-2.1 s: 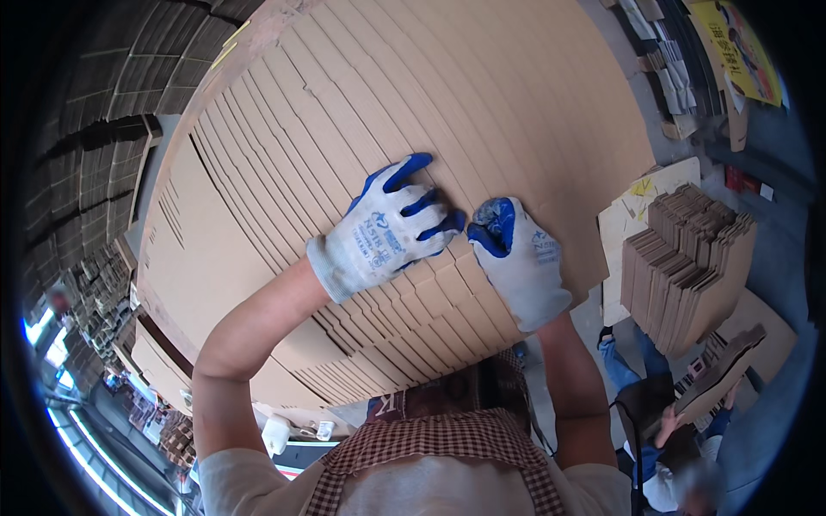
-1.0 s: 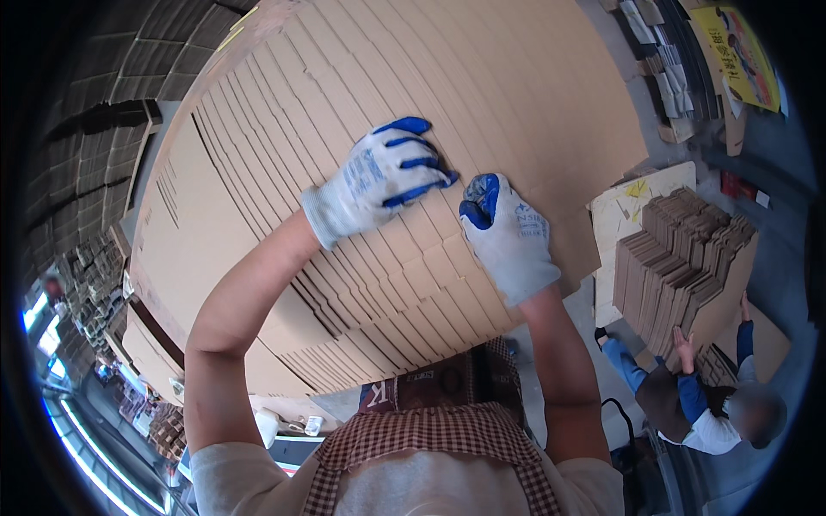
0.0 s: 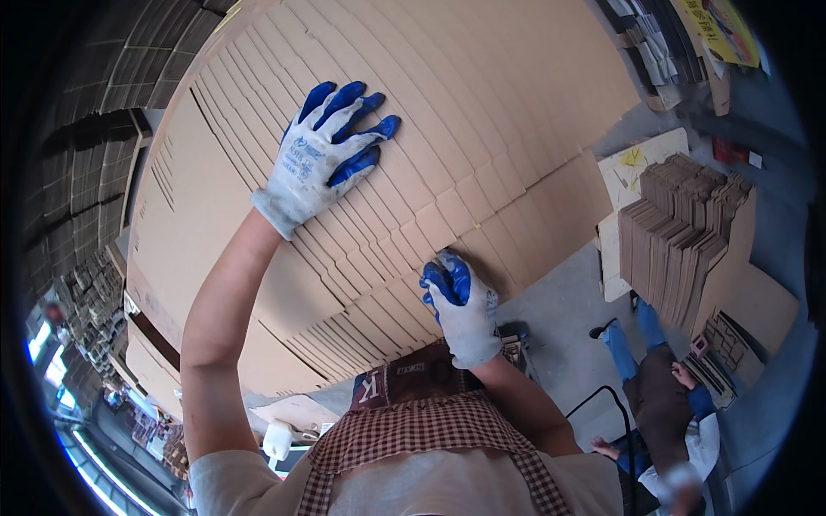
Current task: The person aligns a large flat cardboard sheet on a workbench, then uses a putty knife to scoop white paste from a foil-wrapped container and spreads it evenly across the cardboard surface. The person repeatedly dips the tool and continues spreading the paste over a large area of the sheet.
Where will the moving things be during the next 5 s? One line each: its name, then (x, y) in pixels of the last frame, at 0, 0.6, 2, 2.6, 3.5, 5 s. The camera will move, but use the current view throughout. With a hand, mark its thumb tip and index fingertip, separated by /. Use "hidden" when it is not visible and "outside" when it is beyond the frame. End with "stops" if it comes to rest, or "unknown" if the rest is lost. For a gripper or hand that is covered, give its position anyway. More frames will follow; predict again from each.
fanned stack of brown cardboard sheets: (413, 148) (410, 157) (383, 148) (385, 152) (380, 145) (386, 143)
left hand: (369, 157)/(386, 131) (374, 160)/(384, 133) (356, 268)/(359, 175) (350, 279)/(358, 188) (342, 288)/(350, 203) (359, 270)/(364, 182)
right hand: (429, 279)/(441, 263) (427, 266)/(432, 261) (394, 216)/(414, 189) (400, 217)/(420, 190) (384, 234)/(418, 187) (420, 212)/(436, 187)

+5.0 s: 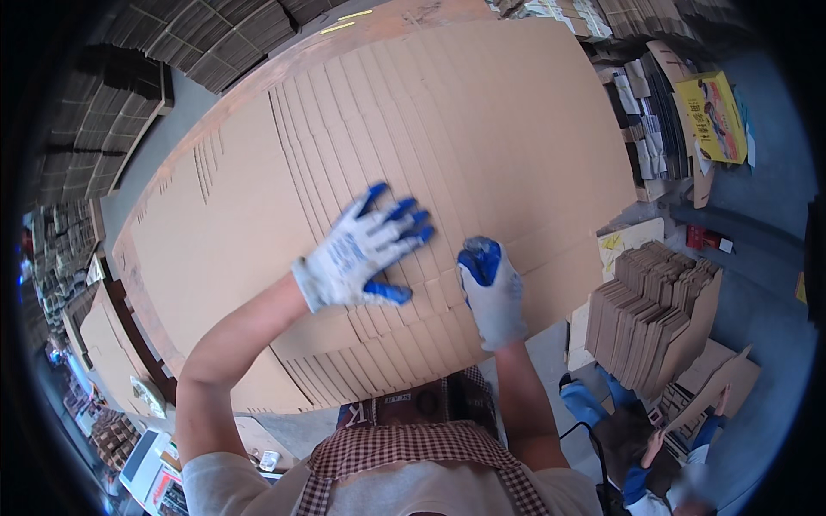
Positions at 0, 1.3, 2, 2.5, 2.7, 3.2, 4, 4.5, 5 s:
fanned stack of brown cardboard sheets: (452, 200) (458, 184) (447, 190) (422, 199) (416, 202) (410, 204) (406, 205) (404, 205) (402, 211)
left hand: (413, 301)/(431, 228) (358, 54)/(355, 43) (340, 215)/(345, 158) (357, 342)/(371, 270) stops
right hand: (461, 264)/(476, 246) (442, 319)/(427, 327) (438, 334)/(434, 325) (379, 285)/(397, 228) stops

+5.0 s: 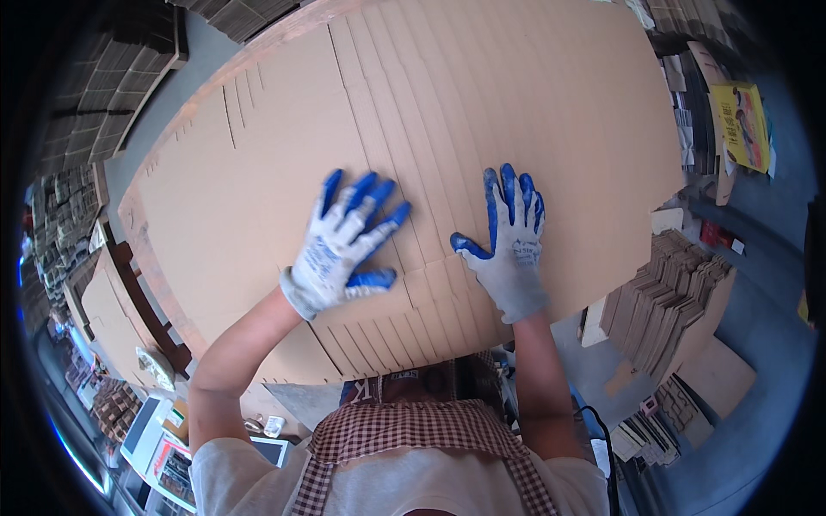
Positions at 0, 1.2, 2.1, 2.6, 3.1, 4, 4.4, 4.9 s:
fanned stack of brown cardboard sheets: (501, 161) (505, 174) (489, 164) (487, 158) (502, 163) (503, 177) (513, 184) (520, 177)
left hand: (400, 283)/(401, 207) (384, 243)/(378, 181) (356, 29)/(360, 6) (354, 23)/(358, 5) (377, 149)/(391, 90) (385, 245)/(369, 186) (408, 275)/(403, 215) (408, 275)/(399, 215)
right hand: (460, 239)/(493, 171) (420, 265)/(447, 196) (399, 335)/(403, 317) (399, 333)/(403, 318) (422, 332)/(430, 313) (422, 303)/(437, 303) (426, 308)/(441, 303) (426, 303)/(440, 296)

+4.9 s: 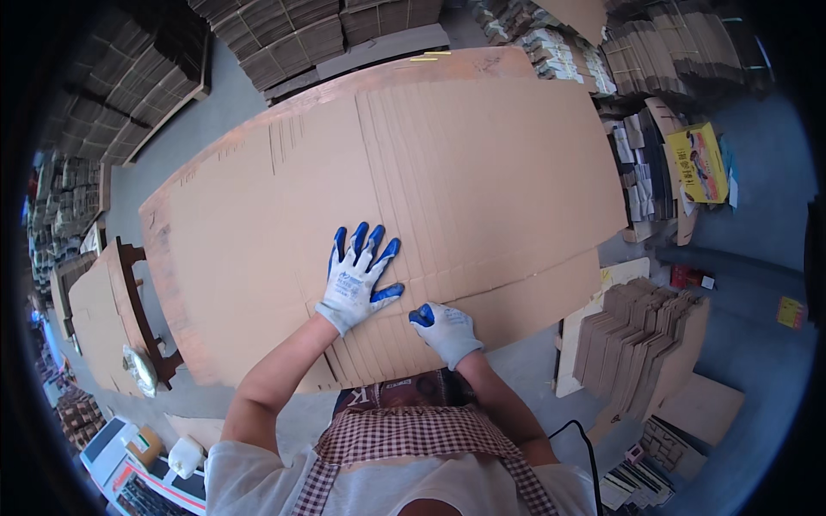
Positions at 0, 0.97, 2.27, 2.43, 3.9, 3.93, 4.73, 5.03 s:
fanned stack of brown cardboard sheets: (484, 213) (468, 171) stops
foil-wrapped bowl of white paste: (139, 370) (139, 370) (139, 370) (139, 370) (139, 370) (139, 370) (140, 377) (153, 405)
paste-covered spreading brush: hidden (124, 400) (115, 386) (120, 374) (148, 371) (151, 372) (150, 393) (174, 435)
left hand: (400, 290)/(396, 241) (344, 383)/(350, 383) (199, 404)/(205, 395) (191, 401)/(196, 393) (123, 340)/(134, 333) (123, 335)/(135, 329) (131, 338)/(150, 339) (141, 359)/(164, 352)
right hand: (412, 318)/(423, 316) (415, 341)/(419, 324) (126, 360)/(125, 351) (135, 356)/(130, 354) (170, 353)/(166, 346) (172, 354)/(169, 348) (176, 374)/(172, 362) (207, 413)/(196, 392)

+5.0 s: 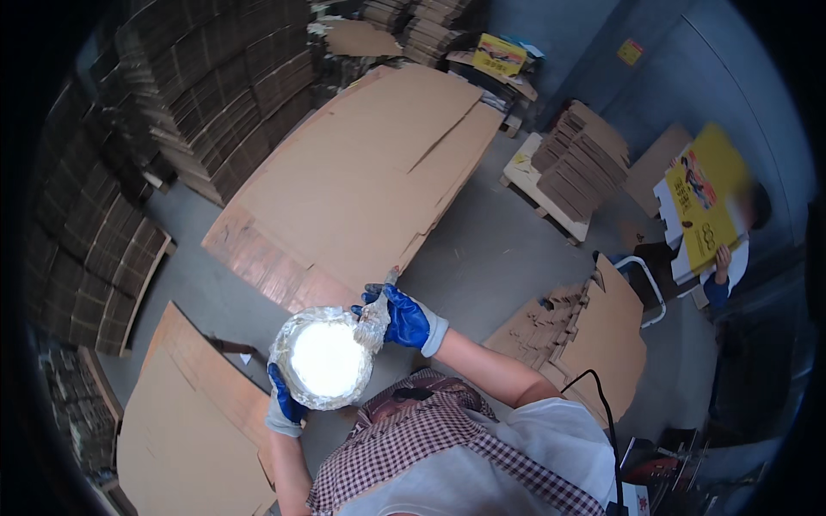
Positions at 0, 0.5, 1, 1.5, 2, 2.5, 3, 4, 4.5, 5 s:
foil-wrapped bowl of white paste: (323, 357) (434, 228) (477, 155) (469, 126) (460, 119) (430, 119) (370, 141) stops
paste-covered spreading brush: (378, 311) (522, 170) (494, 144) (477, 124) (461, 113) (433, 109) (426, 97) (410, 111) (420, 104) (421, 92)
left hand: (270, 366)/(294, 348) (379, 231)/(396, 226) (455, 161)/(450, 161) (454, 136)/(444, 139) (454, 129)/(439, 133) (419, 132)/(406, 137) (360, 162)/(347, 163) (407, 144)/(397, 141) (409, 145)/(402, 143) (442, 124)/(431, 115)
right hand: (391, 286)/(367, 287) (523, 163)/(517, 152) (499, 151)/(495, 137) (481, 126)/(474, 116) (464, 104)/(466, 110) (437, 103)/(433, 110) (430, 91)/(424, 98) (416, 104)/(411, 104) (427, 96)/(427, 94) (427, 90)/(424, 86)

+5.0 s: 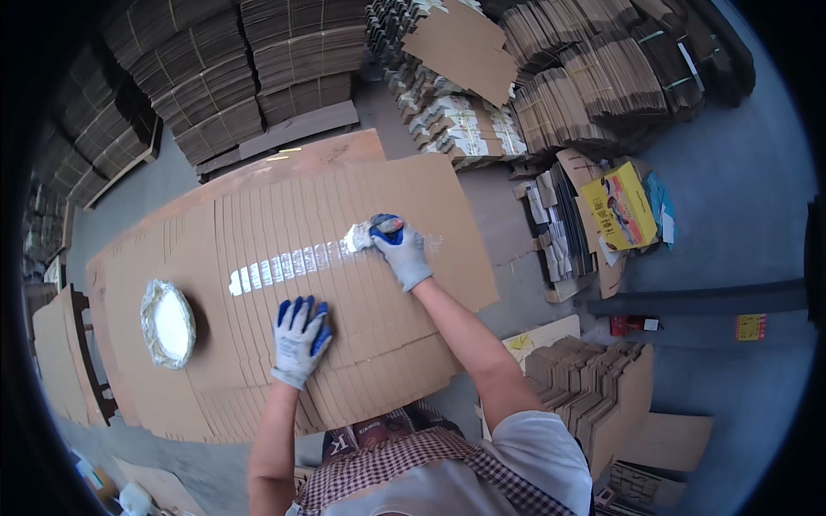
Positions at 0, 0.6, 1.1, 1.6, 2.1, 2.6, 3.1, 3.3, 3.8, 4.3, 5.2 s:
fanned stack of brown cardboard sheets: (342, 284) (342, 284) (350, 283) (368, 274) (368, 272) (369, 272) (358, 276) (356, 279) (342, 283) stops
paste-covered spreading brush: (370, 232) (472, 233) (508, 308) (509, 298) (512, 296) (512, 303) (497, 312) (496, 318) (508, 288) (494, 267) (469, 222)
left hand: (321, 331)/(316, 305) (343, 315)/(340, 287) (402, 151)/(400, 140) (417, 144)/(413, 140) (426, 150)/(421, 145) (430, 156)/(429, 150) (400, 145)/(401, 147) (401, 149)/(402, 149) (409, 220)/(416, 196) (390, 330)/(395, 313) (391, 328)/(396, 313)
right hand: (381, 236)/(393, 220) (472, 240)/(482, 232) (509, 308)/(513, 298) (508, 302)/(514, 291) (500, 296)/(515, 290) (508, 306)/(516, 298) (481, 316)/(499, 312) (477, 318)/(490, 317) (504, 304)/(498, 290) (481, 277)/(488, 272) (459, 220)/(472, 218)

